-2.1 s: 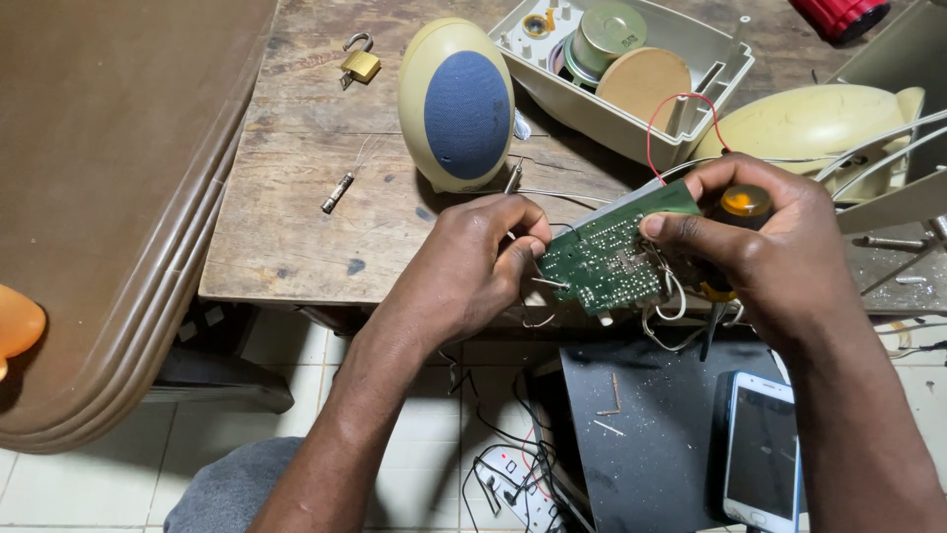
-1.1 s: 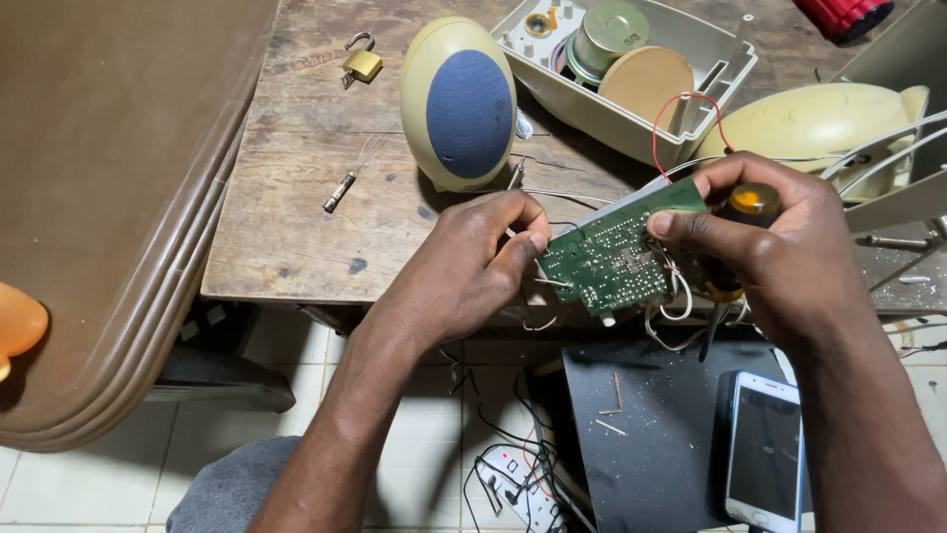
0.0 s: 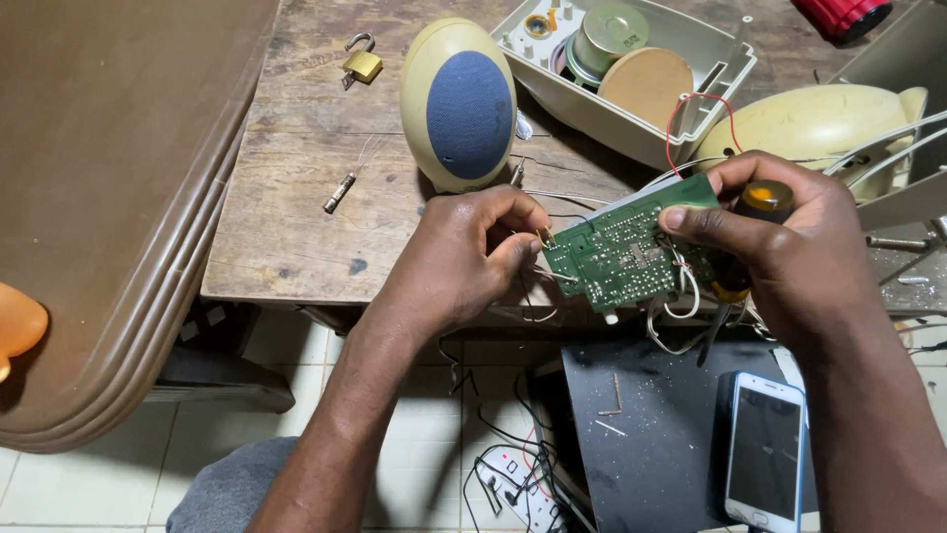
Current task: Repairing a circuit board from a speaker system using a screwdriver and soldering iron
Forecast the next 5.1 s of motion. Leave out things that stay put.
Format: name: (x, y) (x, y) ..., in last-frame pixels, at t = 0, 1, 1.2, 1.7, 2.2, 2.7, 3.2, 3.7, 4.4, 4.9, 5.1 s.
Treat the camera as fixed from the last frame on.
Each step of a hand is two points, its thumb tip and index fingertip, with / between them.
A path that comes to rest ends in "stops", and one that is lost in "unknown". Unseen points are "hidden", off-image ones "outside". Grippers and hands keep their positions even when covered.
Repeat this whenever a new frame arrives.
left hand: (532, 240)/(545, 235) (544, 220)/(544, 235) (535, 223)/(547, 235) (544, 212)/(539, 238) (535, 209)/(540, 238) (533, 213)/(543, 232) (545, 216)/(546, 226) (540, 214)/(542, 234) (542, 218)/(541, 228) (535, 211)/(544, 218) (537, 212)/(544, 220)

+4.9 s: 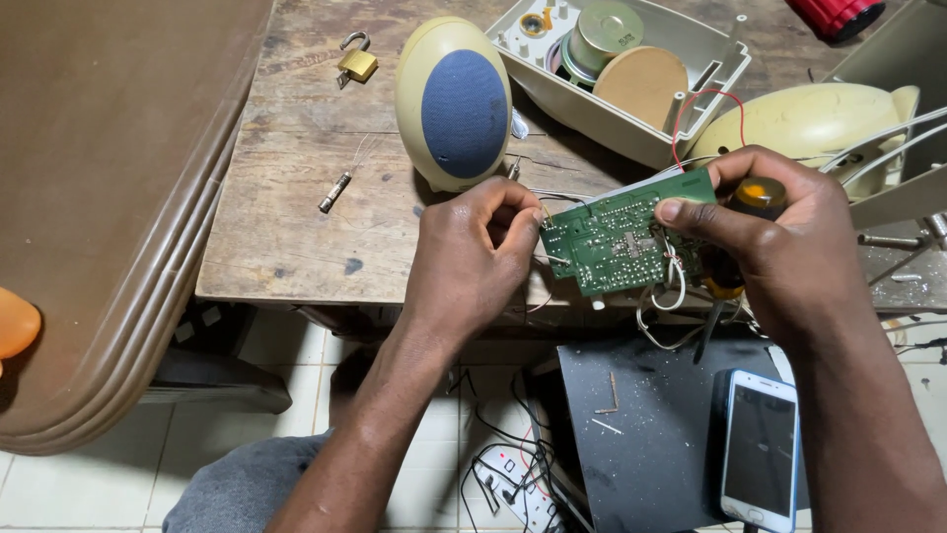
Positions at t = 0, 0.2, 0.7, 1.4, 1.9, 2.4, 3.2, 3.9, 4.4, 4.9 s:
screwdriver with black and amber handle: (725, 272) (725, 273) (725, 273) (722, 274) (725, 274) (723, 282) (711, 291) (699, 299) (719, 298) (723, 296)
left hand: (530, 211)/(539, 218) (532, 212)/(539, 219) (527, 215)/(535, 231) (523, 213)/(531, 227) (531, 217)/(537, 218) (529, 216)/(536, 220) (550, 215)/(543, 212) (545, 199)/(555, 203) (613, 312)/(570, 155) (595, 305)/(584, 187)

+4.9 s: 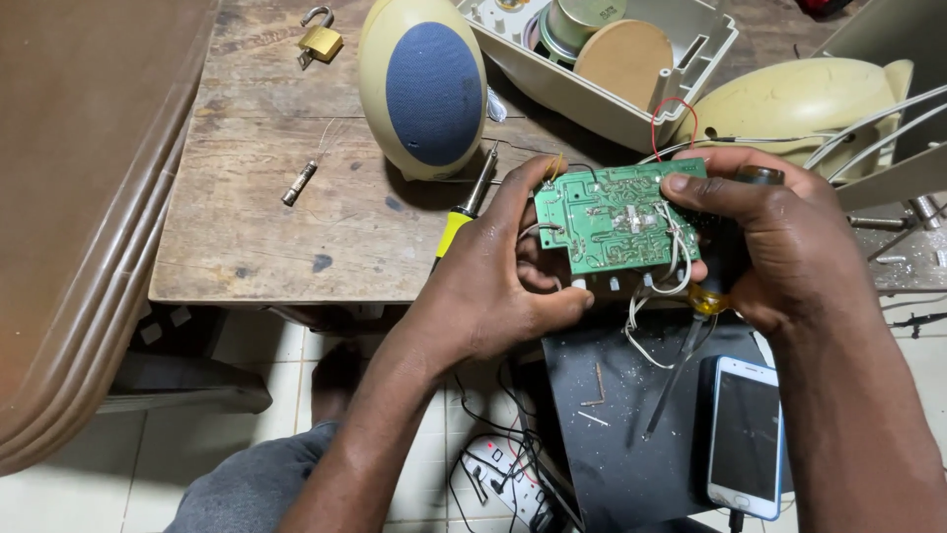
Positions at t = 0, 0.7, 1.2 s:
left hand: (580, 299)/(567, 173) (562, 294)/(568, 170) (562, 302)/(562, 165)

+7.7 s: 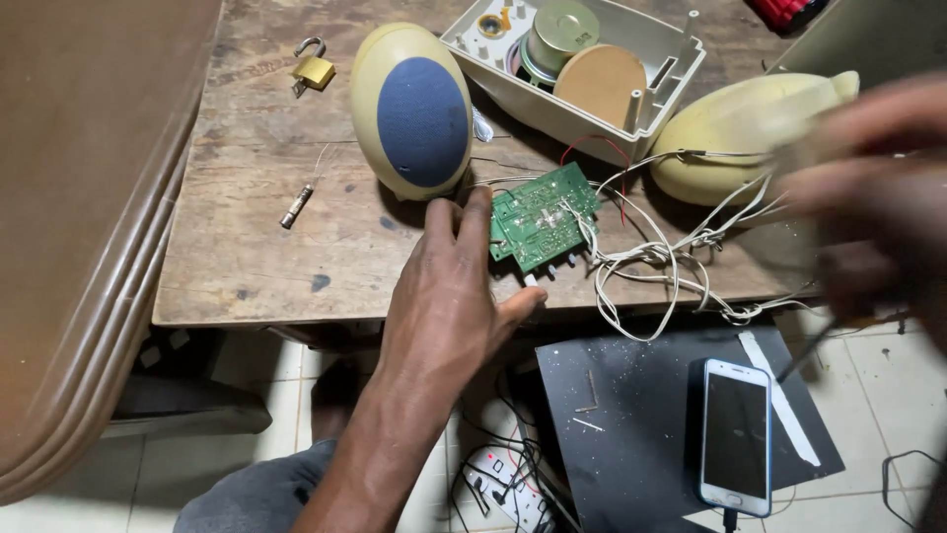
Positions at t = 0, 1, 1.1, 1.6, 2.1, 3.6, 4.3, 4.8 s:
green circuit board: (543, 218) (512, 224) stops
screwdriver with black and amber handle: hidden (675, 304) (681, 304) (694, 304) (691, 306) (678, 306) (686, 299) (696, 291)
metal tube with dark collar: hidden (577, 251) (581, 252) (576, 242) (564, 246) (577, 243) (576, 234) (578, 230)
short thin metal rod: hidden (548, 274) (553, 273) (512, 238) (461, 196) hidden hidden hidden
left hand: (540, 293)/(483, 187) (550, 254)/(566, 234) (561, 263)/(573, 240) (501, 215)/(509, 200) (440, 215)/(444, 217) (575, 270)/(567, 225) (545, 239)/(552, 224) (540, 241)/(548, 230)

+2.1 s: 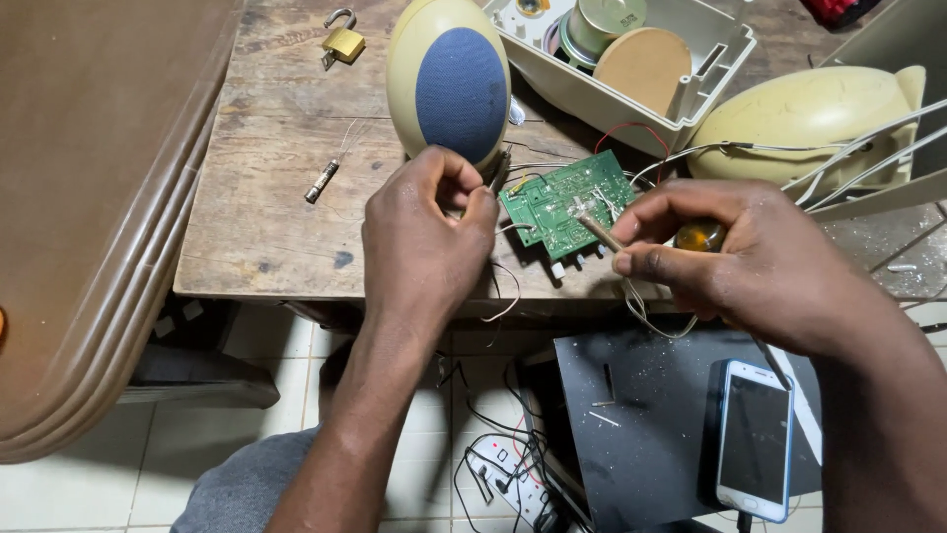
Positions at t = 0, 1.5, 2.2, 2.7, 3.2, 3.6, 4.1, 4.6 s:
screwdriver with black and amber handle: (731, 302) (716, 301) (725, 295) (737, 287) (726, 289) (721, 292) (723, 296) (679, 307)
metal tube with dark collar: (599, 234) (616, 230) (615, 221) (616, 218) (614, 219) (611, 221) (617, 226) (582, 196)
left hand: (472, 195)/(477, 198) (615, 257)/(610, 210) (585, 225)/(593, 208) (577, 227)/(585, 216) (575, 236)/(587, 222) (580, 248)/(581, 228) (591, 253)/(594, 244) (594, 235)/(590, 247)
right hand: (626, 268)/(615, 251) (628, 246)/(620, 229) (640, 246)/(634, 209) (646, 235)/(651, 206) (640, 235)/(648, 202) (639, 226)/(648, 203) (630, 231)/(644, 212) (626, 224)/(635, 177)

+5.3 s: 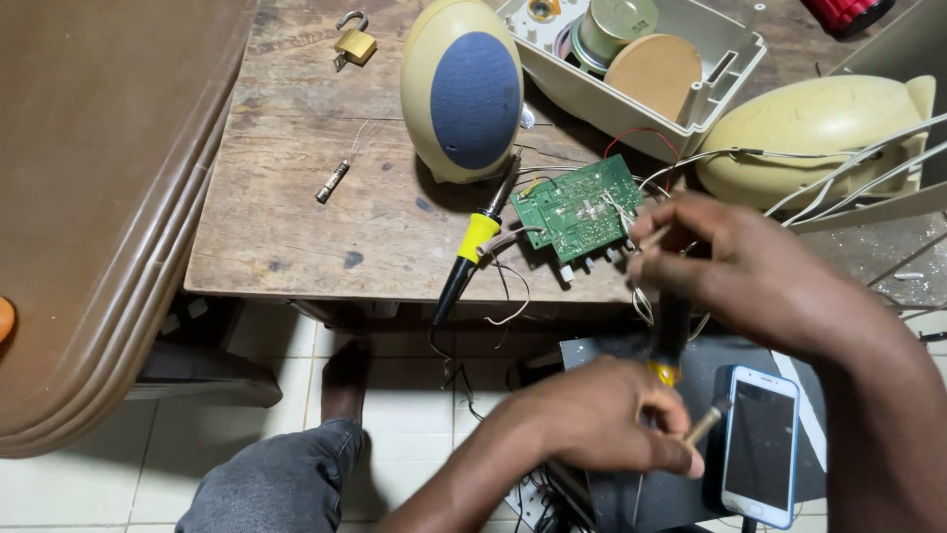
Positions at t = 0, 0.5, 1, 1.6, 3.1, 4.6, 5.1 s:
screwdriver with black and amber handle: (666, 360) (656, 403) (665, 416) stops
metal tube with dark collar: (704, 425) (681, 454) (703, 437) (736, 412) (646, 260) (593, 264) (594, 264)
left hand: (700, 470)/(671, 461) (667, 485)/(650, 476) (689, 452)/(656, 463) (701, 405)/(708, 408) (645, 285)/(645, 252) (568, 300)/(561, 302) (562, 302)/(560, 310)
right hand: (641, 261)/(631, 252) (654, 307)/(646, 278) (654, 308)/(642, 282) (659, 303)/(668, 325) (658, 254)/(657, 249) (631, 239)/(650, 252) (627, 238)/(649, 255)

